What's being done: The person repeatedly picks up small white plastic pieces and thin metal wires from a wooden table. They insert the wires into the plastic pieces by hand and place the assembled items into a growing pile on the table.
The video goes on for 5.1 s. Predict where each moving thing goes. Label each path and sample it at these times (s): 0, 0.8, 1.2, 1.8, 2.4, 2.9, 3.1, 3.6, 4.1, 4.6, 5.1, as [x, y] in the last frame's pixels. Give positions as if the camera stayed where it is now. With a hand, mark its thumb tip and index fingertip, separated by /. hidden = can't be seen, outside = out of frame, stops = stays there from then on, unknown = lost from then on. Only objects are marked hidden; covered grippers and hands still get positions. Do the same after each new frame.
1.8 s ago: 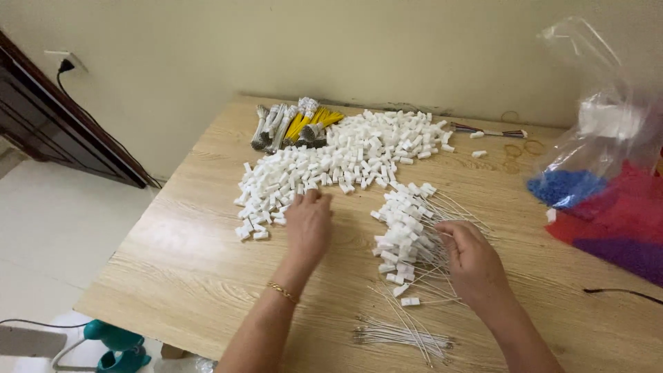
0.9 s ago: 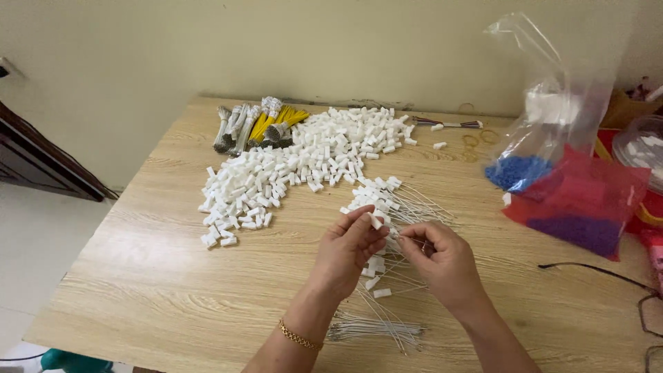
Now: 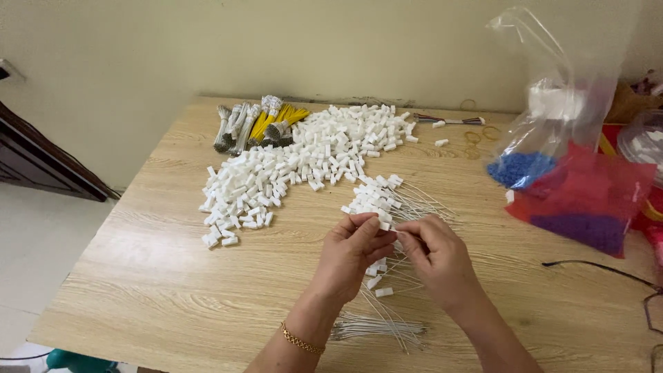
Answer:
small white plastic connector: hidden hidden hidden hidden hidden [365, 234] [377, 234] [380, 228] [379, 228] [398, 230] [408, 226]
thin white wire: [386, 317] [386, 317] hidden hidden [415, 279] [418, 260] [420, 254] [417, 244] [416, 246] [439, 247] [441, 242]
left hand: [371, 220]/[376, 219] [363, 217]/[360, 202] [272, 218]/[264, 208] [269, 223]/[261, 213] [279, 221]/[277, 210] [367, 240]/[370, 233] [377, 233]/[375, 233] [368, 222]/[373, 212] [370, 225]/[377, 214] [388, 227]/[394, 216] [398, 220]/[402, 211]
right hand: [401, 238]/[401, 229] [400, 231]/[402, 216] [356, 294]/[364, 274] [368, 276]/[374, 273] [401, 258]/[394, 255] [400, 252]/[400, 251] [403, 245]/[399, 242] [401, 245]/[402, 238] [402, 244]/[404, 237] [425, 245]/[424, 240] [420, 237]/[424, 229]

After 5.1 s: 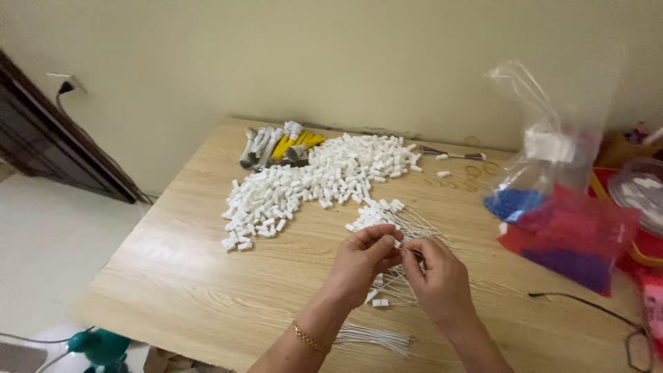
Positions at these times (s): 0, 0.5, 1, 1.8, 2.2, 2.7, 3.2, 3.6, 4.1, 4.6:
small white plastic connector: [397, 243] [378, 239] hidden hidden hidden hidden hidden hidden hidden hidden
thin white wire: [421, 258] [402, 247] hidden hidden hidden hidden hidden hidden hidden hidden
small white plastic connector: hidden hidden hidden [366, 232] [364, 227] [370, 229] [368, 231] [370, 230] [375, 238] [375, 217]
thin white wire: hidden hidden [412, 257] [403, 246] [395, 241] [398, 248] [395, 247] [397, 243] [398, 250] [399, 224]
left hand: [389, 237]/[393, 230] [320, 226]/[312, 212] [287, 221]/[289, 217] [359, 226]/[365, 223] [355, 226]/[360, 219] [363, 230]/[368, 221] [363, 232]/[371, 225] [362, 229]/[370, 222] [367, 236]/[373, 234] [291, 216]/[281, 209]
right hand: [405, 253]/[409, 247] [397, 240]/[395, 236] [398, 255]/[397, 254] [389, 244]/[389, 238] [384, 243]/[387, 236] [383, 244]/[390, 240] [380, 245]/[385, 241] [383, 242]/[385, 237] [382, 245]/[387, 240] [402, 224]/[397, 211]

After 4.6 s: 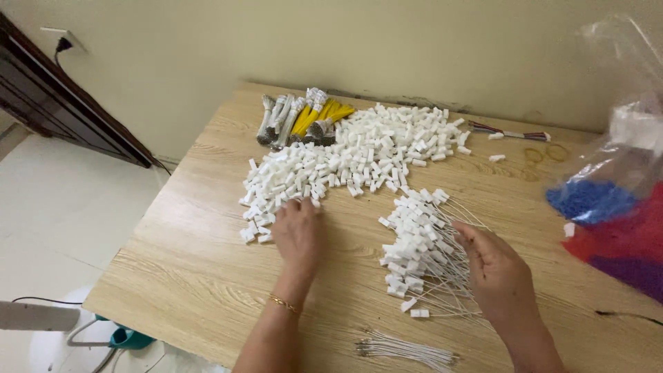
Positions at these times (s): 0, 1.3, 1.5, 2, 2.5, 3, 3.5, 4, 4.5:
bundle of thin white wires: [407, 349] [407, 349] [407, 349] [407, 349] [407, 349] [407, 349] [407, 349] [393, 349] [401, 361]
small white plastic connector: hidden [421, 253] [423, 256] [423, 257] [424, 255] [426, 258] [404, 261] hidden hidden
thin white wire: hidden [457, 266] [458, 269] [460, 270] [459, 271] [452, 273] [430, 272] hidden hidden
left hand: [321, 213]/[309, 204] [409, 248]/[418, 245] [413, 250]/[420, 249] [412, 248]/[421, 248] [414, 246]/[422, 246] [416, 248]/[423, 250] [318, 213]/[302, 204] [299, 221]/[299, 219] [312, 228]/[311, 211]
right hand: [464, 241]/[455, 222] [445, 266]/[450, 258] [444, 266]/[447, 261] [445, 269]/[451, 263] [441, 269]/[444, 260] [436, 267]/[443, 263] [413, 266]/[418, 255] [380, 368]/[389, 341] [396, 355]/[401, 355]

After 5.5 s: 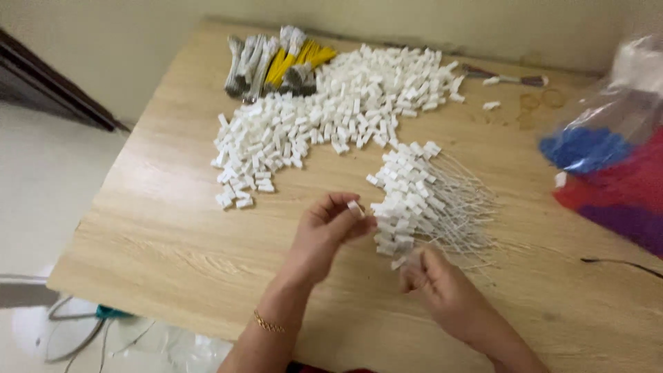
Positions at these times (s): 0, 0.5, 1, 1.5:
bundle of thin white wires: [422, 269] [443, 223] [446, 227] [446, 232]
small white plastic connector: [355, 208] [396, 216] [400, 216] [407, 217]
left hand: [354, 209]/[357, 200] [394, 220]/[402, 207] [390, 218]/[397, 210] [395, 214]/[404, 210]
right hand: [407, 271]/[408, 274] [422, 223]/[416, 216] [427, 229]/[431, 220] [426, 229]/[430, 223]

